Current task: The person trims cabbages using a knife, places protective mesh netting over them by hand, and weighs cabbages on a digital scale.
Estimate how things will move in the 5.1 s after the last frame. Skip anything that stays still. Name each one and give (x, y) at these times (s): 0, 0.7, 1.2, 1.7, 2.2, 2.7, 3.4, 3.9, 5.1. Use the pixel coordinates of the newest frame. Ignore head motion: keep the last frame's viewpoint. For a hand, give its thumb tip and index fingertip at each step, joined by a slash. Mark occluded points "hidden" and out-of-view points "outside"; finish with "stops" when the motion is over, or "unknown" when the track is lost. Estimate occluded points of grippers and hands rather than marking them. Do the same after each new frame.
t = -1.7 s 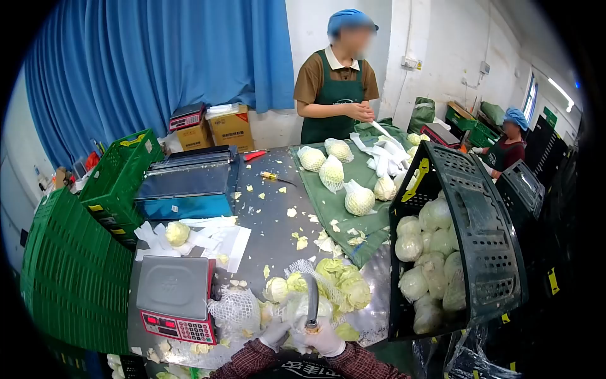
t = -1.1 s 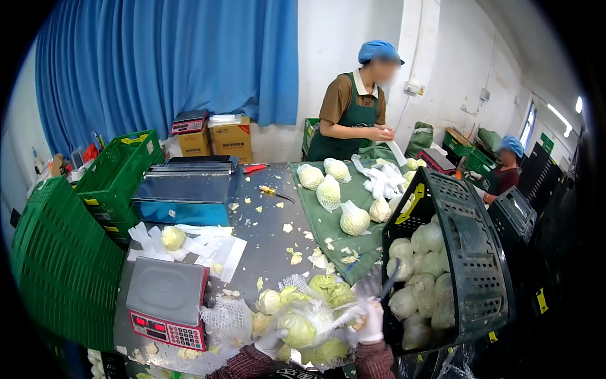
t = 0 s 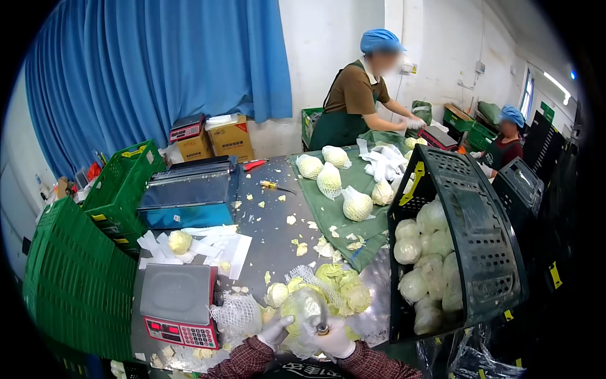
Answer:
curved knife with wooden handle: (323, 317) (395, 264) (387, 272) (309, 321) hidden hidden (341, 287) (313, 279) (306, 323)
pale green cabbage: (303, 315) (297, 303) (297, 313) (305, 313) (308, 314) (310, 316) (287, 313) (281, 317) (304, 315)
white foam mesh sleeve: (308, 334) (334, 313) (363, 266) (380, 276) stops
outer cabbage leaf: hidden hidden hidden hidden hidden hidden (290, 310) (304, 296) (338, 256)
left hand: (293, 317)/(296, 303) (294, 307)/(314, 281) (294, 324)/(286, 299) (313, 328)/(292, 299) (316, 329)/(293, 302) (318, 329)/(297, 303) (293, 327)/(275, 301) (264, 325)/(270, 282) (312, 332)/(289, 301)
right hand: (303, 334)/(312, 332) (365, 310)/(365, 299) (353, 299)/(374, 274) (318, 335)/(323, 320) (328, 325)/(335, 308) (352, 300)/(363, 284) (336, 304)/(342, 299) (317, 311)/(312, 295) (317, 338)/(323, 320)

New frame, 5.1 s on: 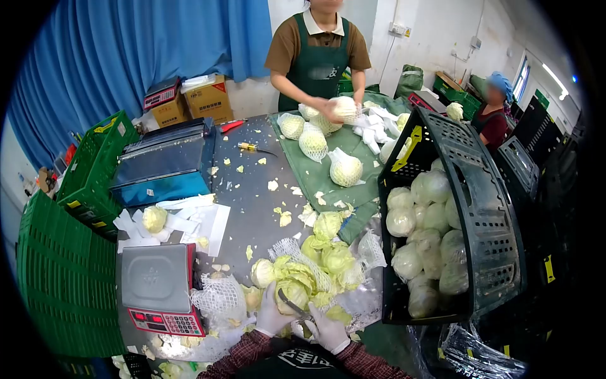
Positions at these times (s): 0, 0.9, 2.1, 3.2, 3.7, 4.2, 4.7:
curved knife with wooden handle: (294, 307) hidden (293, 297) (206, 334) (196, 329) (213, 310) (295, 289)
pale green cabbage: (291, 297) (293, 297) (283, 299) (215, 281) (196, 291) (197, 284) (158, 267)
left hand: (301, 316)/(274, 282) (302, 314)/(276, 283) (294, 313)/(269, 294) (203, 307)/(205, 274) (164, 312)/(188, 279) (195, 311)/(172, 278) (169, 278)/(133, 268)
right hand: (307, 323)/(312, 303) (344, 277)/(353, 256) (304, 307)/(305, 293) (225, 330)/(219, 312) (205, 322)/(196, 299) (221, 320)/(206, 301) (296, 309)/(299, 295)

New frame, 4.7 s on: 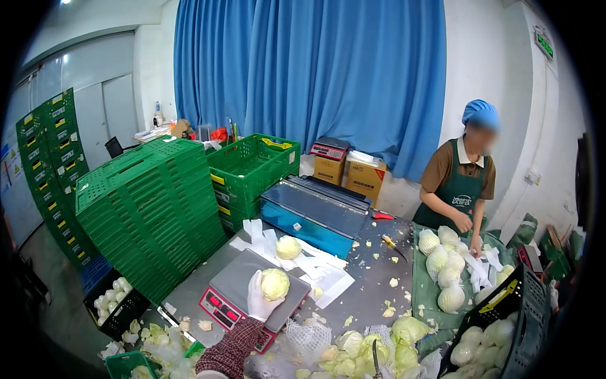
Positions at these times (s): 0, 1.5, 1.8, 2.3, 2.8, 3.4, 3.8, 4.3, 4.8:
curved knife with wooden handle: (376, 362) (347, 339) (364, 341) (394, 344) (426, 344) (388, 333) (355, 319) (309, 282) (363, 330)
large cabbage leaf: hidden hidden (371, 354) (371, 354) (371, 354) (349, 355) (317, 333) (276, 286) (279, 278)
left hand: (283, 300)/(262, 273) (285, 296)/(250, 273) (338, 358)/(337, 332) (329, 373)/(332, 353) (321, 359)/(322, 339) (330, 355)/(340, 345) (298, 329)/(302, 311) (252, 273)/(248, 258) (291, 289)/(282, 267)
right hand: (366, 376)/(374, 367) (335, 352)/(340, 349) outside/(365, 371) (410, 370)/(422, 361) (416, 352)/(421, 338) (376, 351)/(372, 337) (338, 340)/(338, 326) (292, 285)/(295, 282) (364, 339)/(370, 328)

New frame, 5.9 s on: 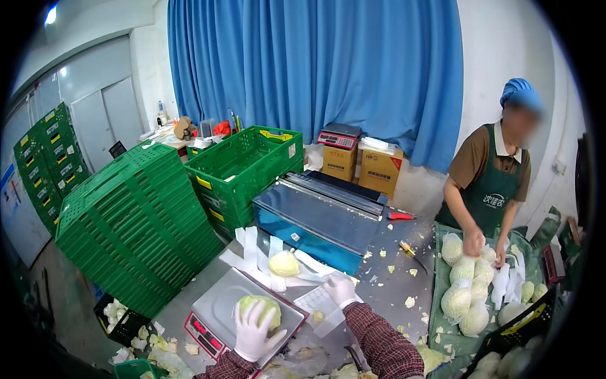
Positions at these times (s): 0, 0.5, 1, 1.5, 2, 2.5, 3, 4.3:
pale green cabbage: (259, 314) (258, 313) (258, 313) (258, 313) (258, 313) (266, 307) (405, 309) (458, 301)
large cabbage leaf: (260, 311) (259, 311) (259, 311) (259, 311) (259, 311) (263, 306) (410, 307) hidden
white foam mesh sleeve: (314, 266) (356, 325) (327, 369) outside (258, 347) (271, 308) (403, 302) (460, 300)
left hand: (286, 333)/(275, 311) (336, 366)/(344, 360) (294, 371)/(298, 366) outside (208, 363)/(204, 362) (264, 334)/(248, 299) (406, 317)/(393, 295) outside/(335, 369)
right hand: (326, 284)/(326, 281) (348, 355)/(341, 350) (341, 373)/(335, 377) outside (279, 364)/(262, 344) (278, 327)/(269, 286) (421, 322)/(415, 309) outside

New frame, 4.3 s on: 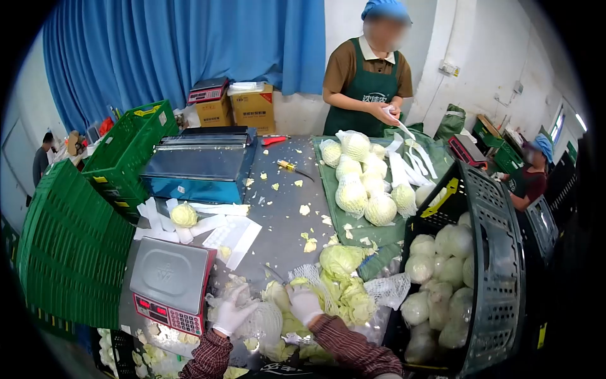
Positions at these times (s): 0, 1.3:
curved knife with wooden handle: (281, 281) (413, 343)
plastic-wrapped cabbage: (416, 308) (426, 298)
left hand: (257, 307)/(248, 286) (428, 311)/(432, 284)
right hand: (287, 296)/(288, 292) (397, 349)/(404, 344)

